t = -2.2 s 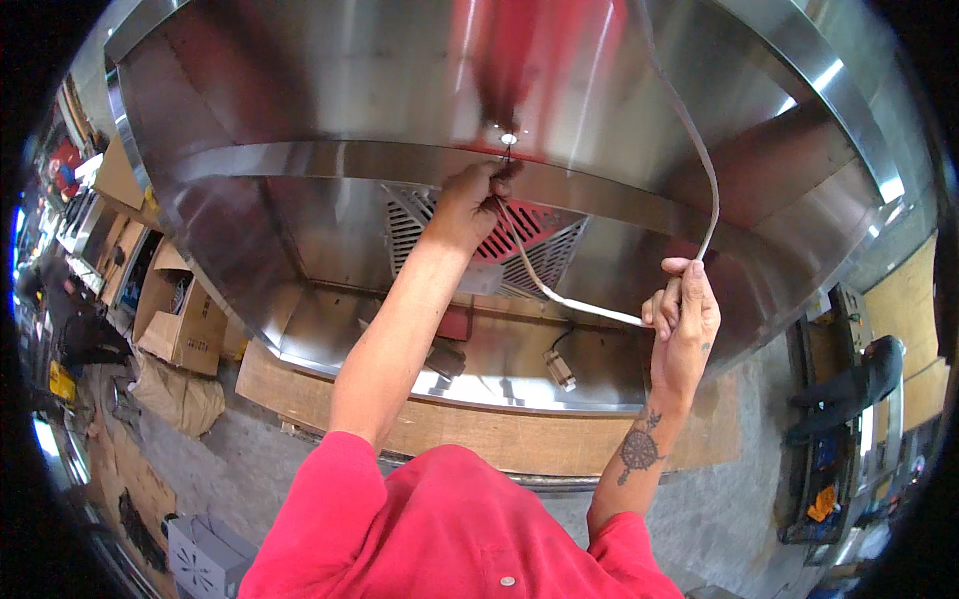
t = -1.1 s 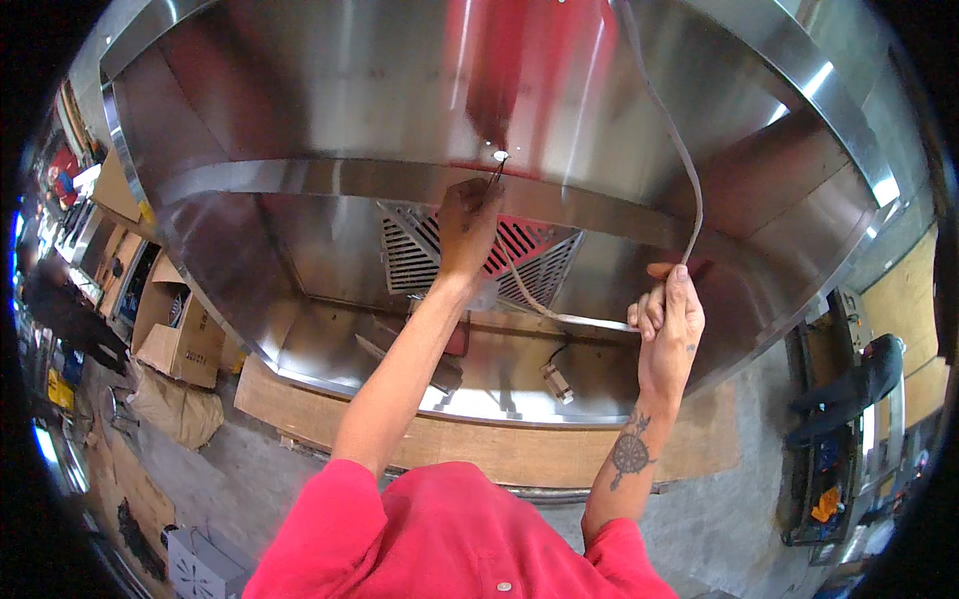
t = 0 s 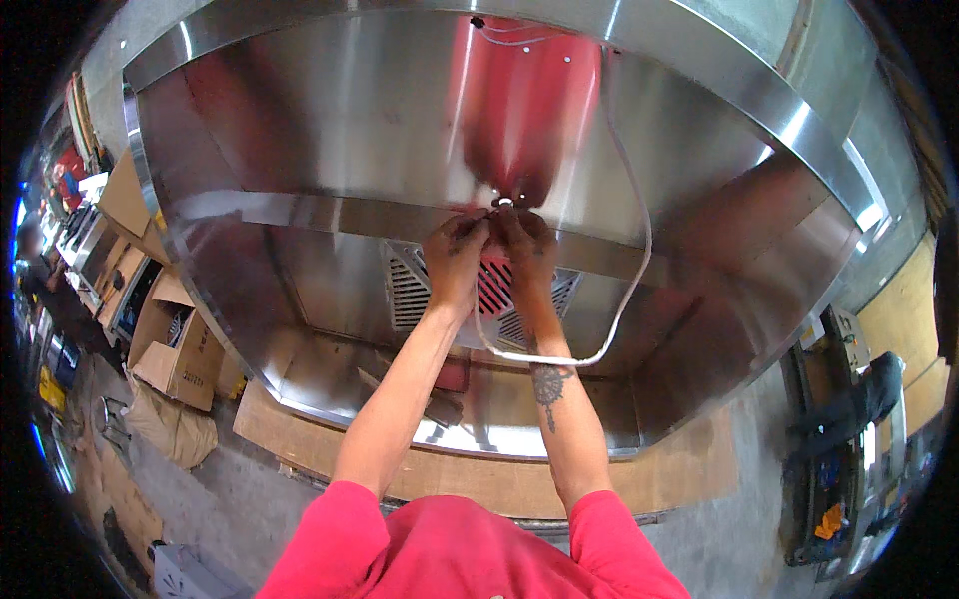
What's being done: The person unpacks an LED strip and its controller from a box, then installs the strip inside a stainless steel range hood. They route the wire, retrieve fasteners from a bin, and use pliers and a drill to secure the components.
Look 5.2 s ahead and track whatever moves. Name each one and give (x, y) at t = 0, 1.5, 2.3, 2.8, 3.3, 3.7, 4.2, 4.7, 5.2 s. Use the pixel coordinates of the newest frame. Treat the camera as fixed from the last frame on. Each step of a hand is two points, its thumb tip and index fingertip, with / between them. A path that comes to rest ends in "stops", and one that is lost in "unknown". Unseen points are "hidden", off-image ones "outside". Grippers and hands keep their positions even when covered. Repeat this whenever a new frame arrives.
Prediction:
white electrical cable: (629, 297) (648, 305) (647, 297) (651, 267) (677, 243) (632, 203) (560, 200) (559, 173) (557, 148)
left hand: (486, 224)/(489, 214) (480, 217)/(474, 208) (503, 209)/(499, 203) (501, 252)/(500, 247) (508, 210)/(509, 214) (484, 230)/(489, 212) (518, 215)/(530, 196) (427, 331)/(429, 314) (367, 402)/(346, 405)
right hand: (509, 214)/(505, 211) (509, 250)/(507, 247) (514, 240)/(507, 242) (527, 214)/(514, 217) (635, 256)/(595, 233) (575, 214)/(575, 214) (586, 203)/(573, 213) (522, 205)/(533, 199) (528, 452)/(545, 437)

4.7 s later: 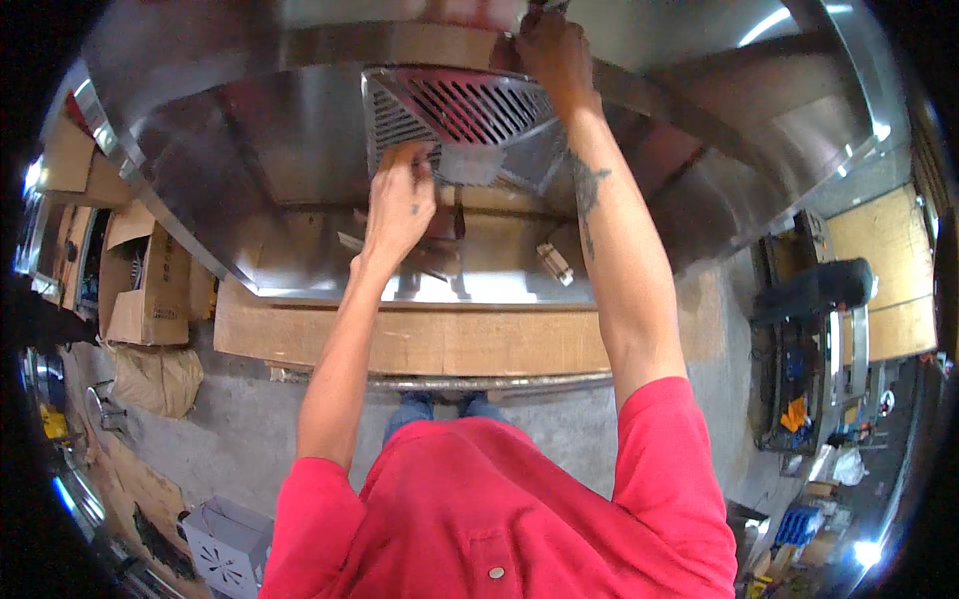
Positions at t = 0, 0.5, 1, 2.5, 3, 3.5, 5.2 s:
white electrical cable: (557, 8) outside outside hidden hidden hidden hidden
left hand: (423, 165)/(423, 147) (350, 270)/(327, 281) (345, 267)/(324, 278) unknown
right hand: (524, 30)/(534, 28) (527, 302)/(542, 285) (525, 302)/(536, 291) (460, 315)/(459, 297) (446, 312)/(447, 301) (503, 309)/(505, 300) (509, 310)/(513, 307)

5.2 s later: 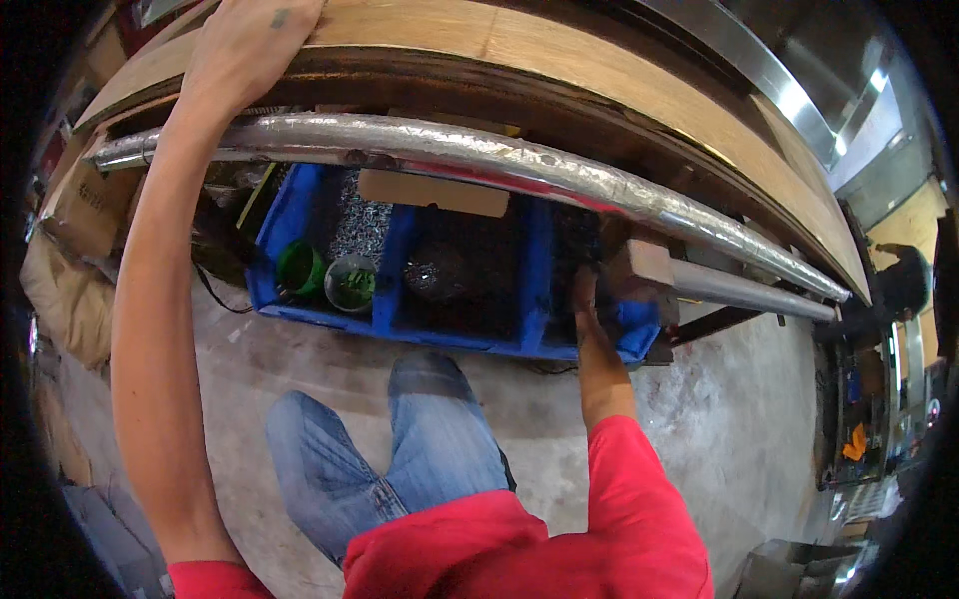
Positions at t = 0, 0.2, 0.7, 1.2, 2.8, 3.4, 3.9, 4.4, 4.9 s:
brass-colored screws: hidden hidden (557, 337) (771, 172) hidden hidden hidden hidden (824, 217)
right hand: (562, 272)/(567, 270) (582, 255)/(585, 254) (602, 325)/(600, 324) (812, 185)/(807, 194) (612, 308)/(611, 293) (582, 306)/(582, 300) (584, 295)/(584, 287) (599, 280)/(601, 270) (623, 312)/(622, 302)

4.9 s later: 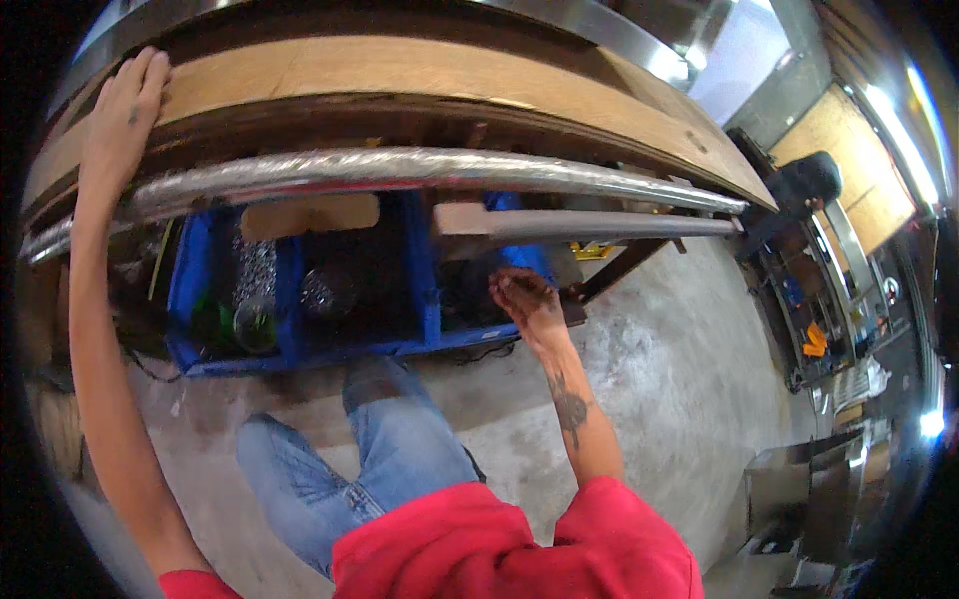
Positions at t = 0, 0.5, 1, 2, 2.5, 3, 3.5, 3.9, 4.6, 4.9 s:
silver metal fasteners: hidden hidden hidden hidden hidden hidden (383, 232) (382, 232) (374, 303) (480, 315)
left hand: (142, 94)/(159, 53) (177, 78)/(176, 61) (151, 88)/(153, 64) (172, 70)/(163, 68) (170, 73)/(161, 70) (169, 75)/(160, 73) (167, 79)/(158, 73) (168, 79)/(158, 72) (158, 89)/(160, 65) (154, 84)/(150, 64)
right hand: (508, 285)/(505, 276) (734, 145)/(729, 137) (731, 149)/(740, 129) (383, 263)/(379, 250) (380, 277)/(376, 269) (387, 250)/(385, 238) (384, 233)/(386, 228) (383, 236)/(385, 231) (388, 303)/(384, 294) (506, 306)/(501, 290)

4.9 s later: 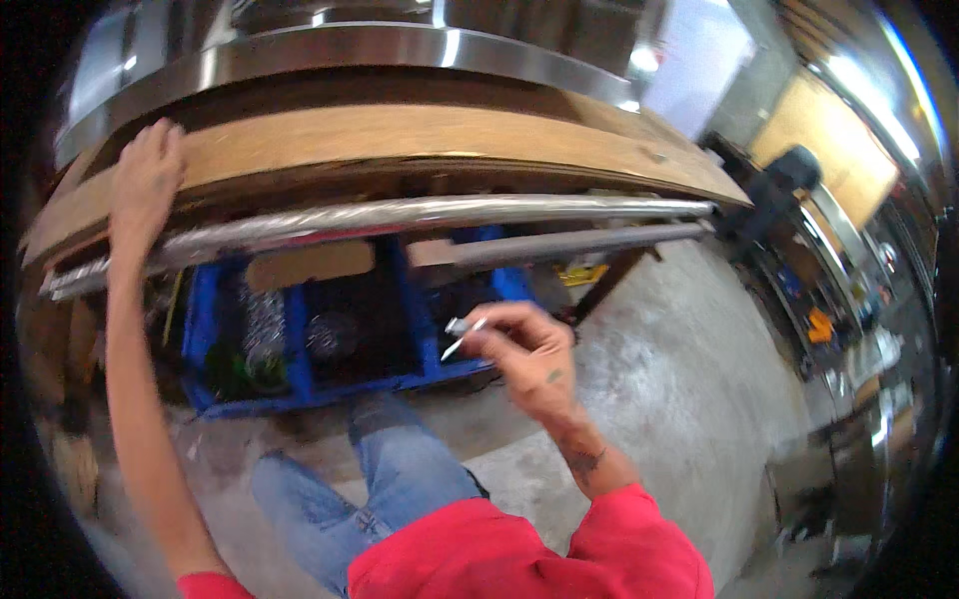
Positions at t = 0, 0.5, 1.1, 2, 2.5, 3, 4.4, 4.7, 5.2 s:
silver metal fasteners: (460, 334) (680, 154) (672, 165) hidden hidden hidden (681, 163) stops
left hand: (169, 148)/(163, 129) (172, 153)/(170, 141) (163, 153)/(164, 138) (183, 139)/(175, 140) (227, 123)/(215, 128) (220, 122)/(207, 128) (163, 144)/(158, 132) (160, 149)/(155, 139) (158, 159)/(157, 140)
right hand: (481, 325)/(477, 312) (680, 155)/(680, 152) (683, 165)/(680, 159) (450, 335)/(449, 328) (357, 329)/(355, 324) (358, 326)/(359, 321) (690, 138)/(693, 136) (674, 162)/(674, 157) (679, 164)/(676, 158)

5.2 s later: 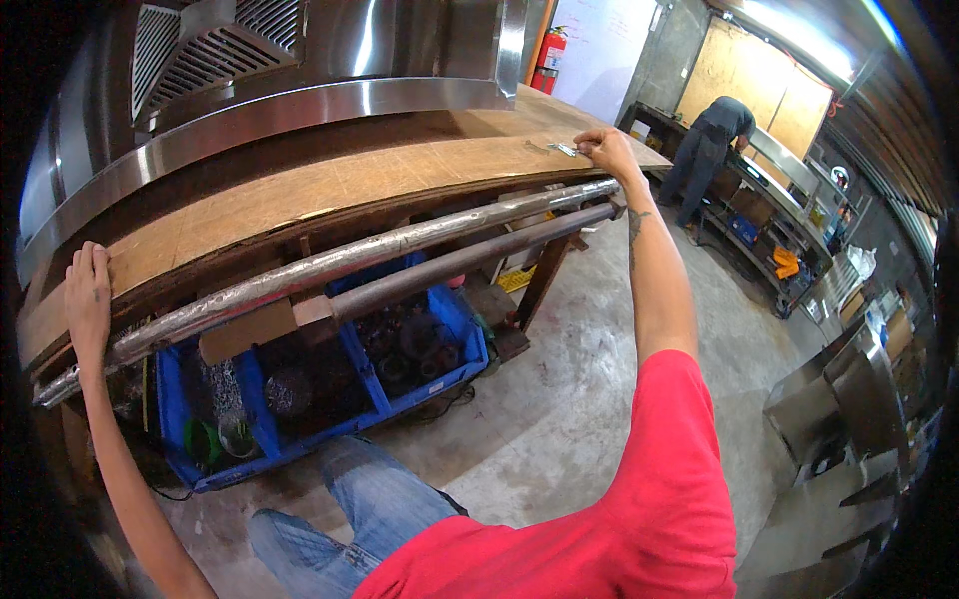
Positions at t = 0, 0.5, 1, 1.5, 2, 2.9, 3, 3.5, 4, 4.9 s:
green plastic wall anchors: hidden hidden hidden hidden hidden hidden hidden hidden (213, 418) (215, 528)
left hand: (96, 266)/(92, 248) (101, 265)/(95, 241) (112, 248)/(104, 244) (117, 239)/(110, 234) (121, 254)/(117, 256) (357, 569)/(351, 565) (371, 568)/(364, 566) (354, 562)/(353, 567) (344, 566)/(346, 571) (262, 575)/(249, 568)
right hand: (581, 145)/(577, 139) (600, 110)/(597, 104) (369, 430)/(347, 419) (380, 424)/(358, 404) (383, 432)/(364, 414) (265, 436)/(256, 428) (267, 435)/(258, 429) (277, 426)/(261, 414) (217, 430)/(221, 424) (212, 519)/(221, 533)

